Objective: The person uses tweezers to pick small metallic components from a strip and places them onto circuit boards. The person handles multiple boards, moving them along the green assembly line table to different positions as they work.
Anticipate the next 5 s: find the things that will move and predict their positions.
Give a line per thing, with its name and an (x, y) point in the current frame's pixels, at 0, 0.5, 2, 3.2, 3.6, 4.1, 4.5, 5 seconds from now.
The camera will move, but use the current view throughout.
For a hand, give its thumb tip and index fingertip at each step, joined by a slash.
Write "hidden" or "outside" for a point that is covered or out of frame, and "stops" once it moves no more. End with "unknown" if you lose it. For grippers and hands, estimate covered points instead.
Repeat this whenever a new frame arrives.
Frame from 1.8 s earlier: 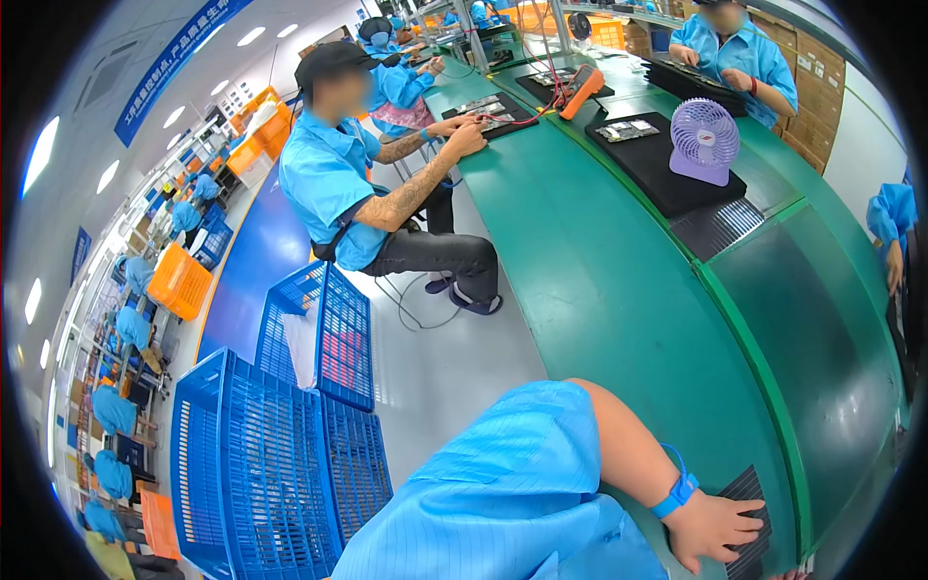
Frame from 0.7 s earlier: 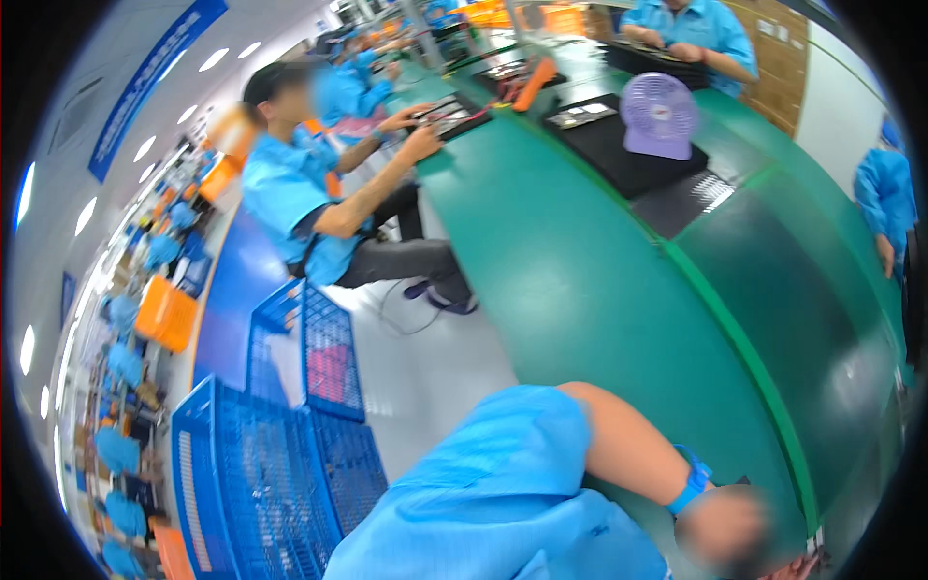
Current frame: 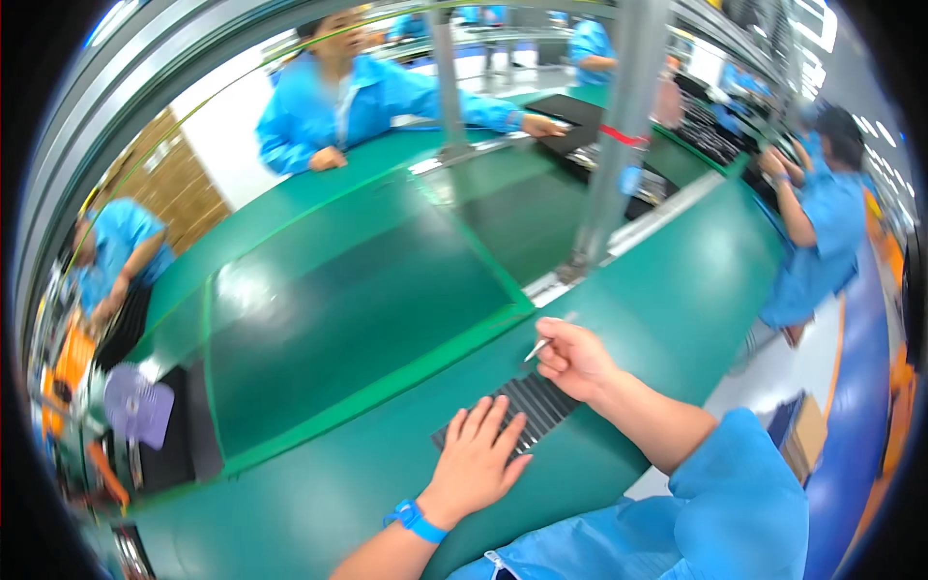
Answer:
metal tweezers: (548, 338) (643, 231) (715, 261) (564, 318) (565, 313) (556, 324) stops
black tray with circuit boards: (609, 164) (617, 175) (735, 237) (718, 229) stops
small black adhesive pad: (523, 365) hidden hidden (540, 334) (534, 331) (524, 351) (525, 357) (523, 359)
right hand: (546, 323)/(543, 328) (651, 203)/(645, 207) (711, 247)/(712, 258) (578, 283)/(569, 301) (573, 294)/(571, 306) (558, 307)/(559, 315) (555, 310)/(558, 317) (552, 312)/(556, 320)

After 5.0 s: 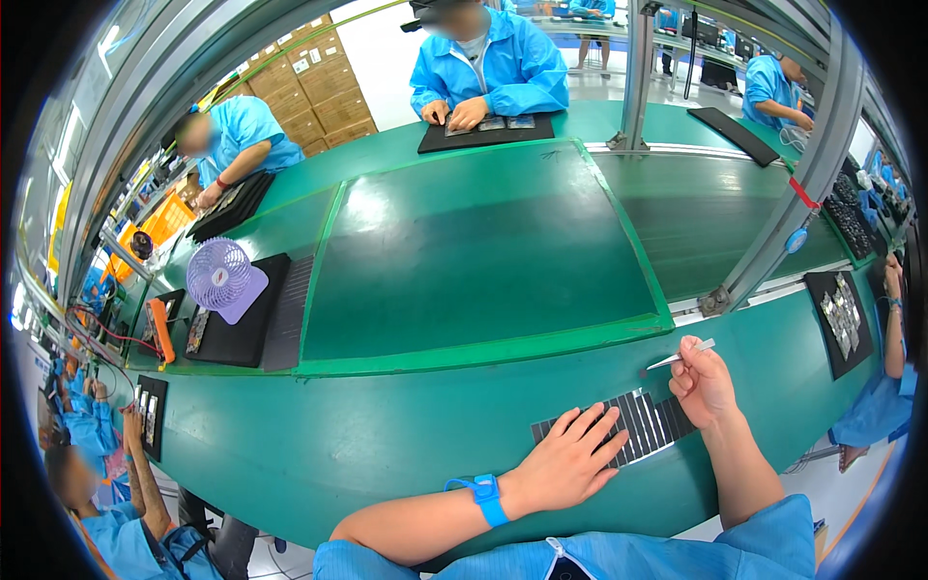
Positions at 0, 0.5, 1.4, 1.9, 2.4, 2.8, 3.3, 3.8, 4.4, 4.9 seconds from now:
metal tweezers: (682, 355) (682, 356) (695, 349) (691, 346) (685, 354) (688, 365) (616, 227) (561, 153) (522, 175) (434, 268)
small thin dark wire piece: hidden hidden hidden hidden hidden hidden hidden (543, 164) (504, 180) (402, 254)
left hand: (611, 471)/(623, 431) (610, 472)/(623, 432) outside outside (595, 440)/(604, 424) (522, 360)/(512, 322) (520, 384)/(516, 341) (521, 400)/(527, 356) (462, 337)/(457, 301) (430, 264)/(427, 258)
right hand: (687, 338)/(686, 347) (686, 338)/(688, 346) (699, 333)/(699, 341) (699, 328)/(698, 338) (692, 337)/(690, 338) (688, 350)/(683, 341) (651, 216)/(640, 213) (573, 152)/(561, 151) (533, 189)/(534, 185) (451, 272)/(454, 263)

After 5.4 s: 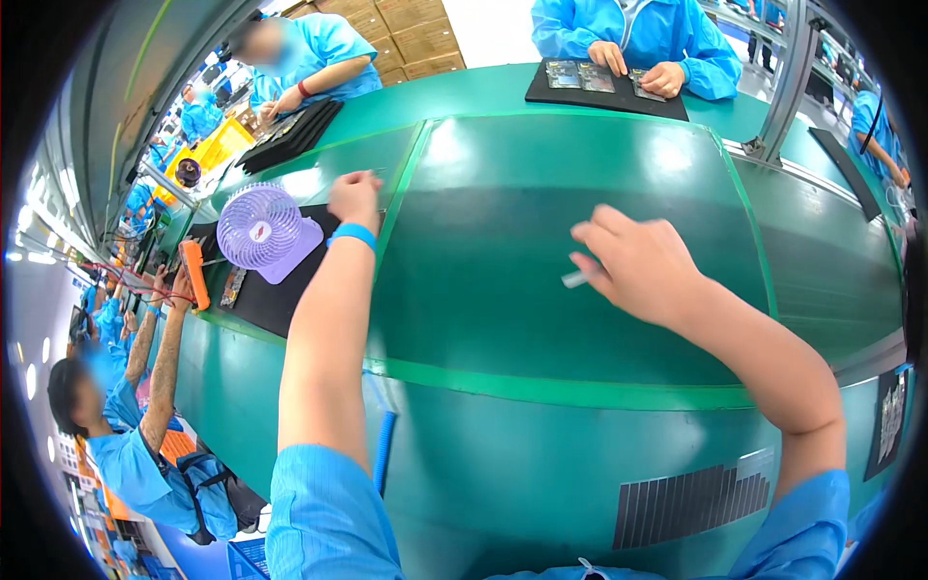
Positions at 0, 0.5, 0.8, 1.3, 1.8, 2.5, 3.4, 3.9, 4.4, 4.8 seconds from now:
metal tweezers: (583, 275) (668, 393) (704, 431) (796, 446) (831, 457) (812, 445) (820, 432) (747, 475) (714, 461) (716, 453)
black tray with circuit boards: (606, 87) (606, 87) (606, 87) (606, 87) (606, 87) (606, 87) (643, 319) (585, 460) stops
small black adhesive pad: hidden hidden hidden hidden (801, 464) hidden (802, 434) (687, 493) (650, 487) (651, 484)
left hand: (371, 171)/(372, 176) (352, 179)/(345, 172) (428, 240)/(431, 221) (310, 527)/(266, 479) (603, 485)/(609, 449) (583, 436)/(590, 405) (553, 422)/(566, 404) outside/(587, 565) (637, 543)/(648, 514) (638, 543)/(649, 514)
right hand: (585, 263)/(603, 251) (655, 362)/(663, 353) (700, 404)/(707, 391) (792, 441)/(797, 436) (868, 442)/(850, 443) (844, 416)/(828, 427) (846, 415)/(829, 427) (749, 461)/(749, 466) (705, 450)/(715, 447) (703, 445)/(713, 443)

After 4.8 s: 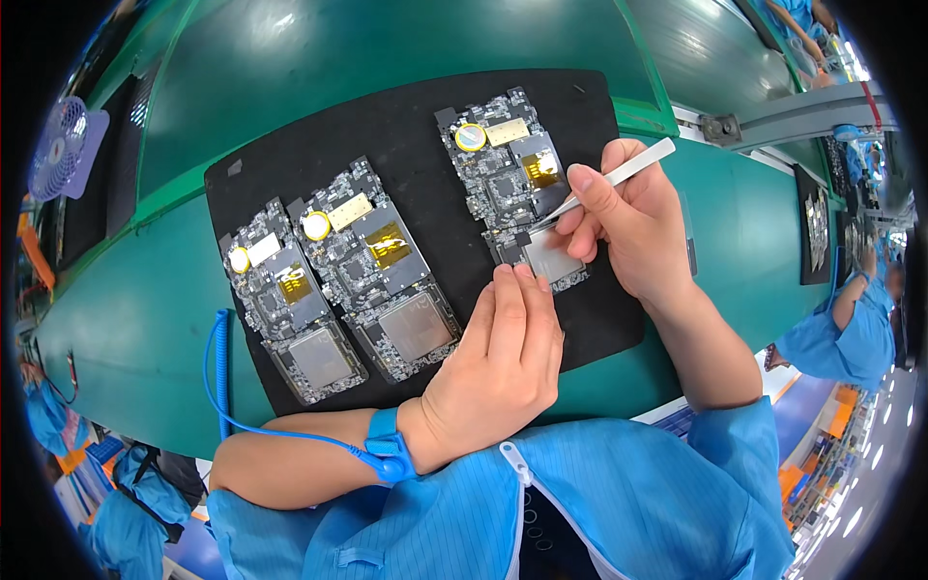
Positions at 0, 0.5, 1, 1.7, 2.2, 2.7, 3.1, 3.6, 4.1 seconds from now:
metal tweezers: (606, 181) (605, 183) (625, 255) (609, 281) (625, 240) (620, 212) (620, 207) (629, 216) (621, 220)
right hand: (581, 166)/(597, 172) (577, 171)/(597, 174) (570, 242)/(606, 236) (544, 260)/(583, 257) (574, 234)/(614, 221) (581, 204)/(608, 197) (586, 196)/(613, 189) (607, 194)/(632, 189) (595, 199)/(622, 203)

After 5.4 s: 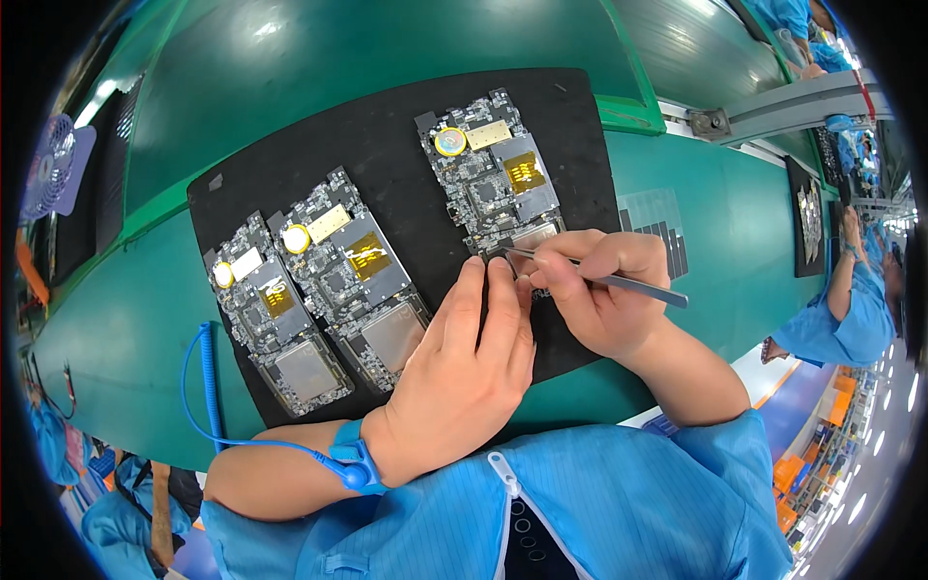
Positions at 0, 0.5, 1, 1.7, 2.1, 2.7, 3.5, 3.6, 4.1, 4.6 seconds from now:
metal tweezers: (600, 277) (716, 231) (717, 214) (721, 225) (468, 274) (461, 278) (477, 326) (473, 338) (473, 360) (722, 209)
small black adhesive pad: hidden hidden hidden (665, 225) (379, 328) (387, 326) (381, 326) (380, 326) (380, 326) hidden
left hand: (511, 352)/(513, 292) (525, 356)/(539, 289) (637, 338)/(653, 271) (632, 391)/(651, 323) (425, 422)/(403, 373) (433, 416)/(412, 371) (429, 429)/(413, 375) (424, 424)/(411, 373) (424, 419)/(410, 370) (578, 400)/(607, 332)
right hand: (532, 263)/(566, 260) (710, 214)/(719, 219) (708, 195)/(713, 203) (728, 204)/(726, 218) (431, 266)/(472, 253) (430, 261)/(472, 261) (422, 314)/(463, 313) (420, 329)/(458, 333) (422, 339)/(455, 350) (717, 191)/(719, 199)

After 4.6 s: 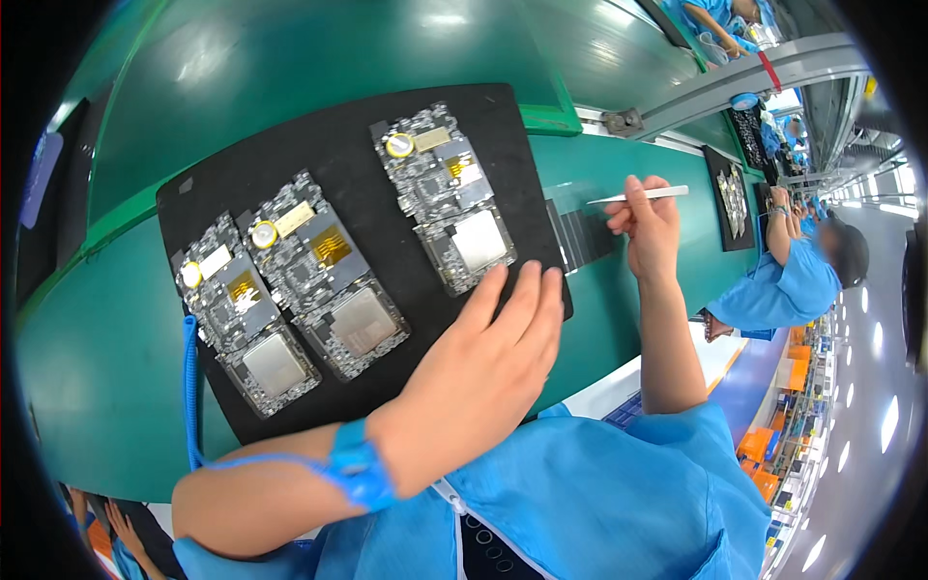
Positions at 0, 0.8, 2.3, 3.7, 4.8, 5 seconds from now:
metal tweezers: (641, 196) (635, 202) (327, 318) (328, 319) (334, 324) (339, 349)
left hand: (532, 375)/(548, 306) (583, 319)/(579, 253) (340, 414)/(295, 384) (340, 415)/(292, 384) (340, 429)/(292, 380) (341, 432)/(293, 384)
right hand: (634, 180)/(637, 188) (627, 184)/(634, 192) (289, 306)/(325, 304) (286, 315)/(321, 306) (289, 327)/(320, 318) (290, 348)/(319, 339)

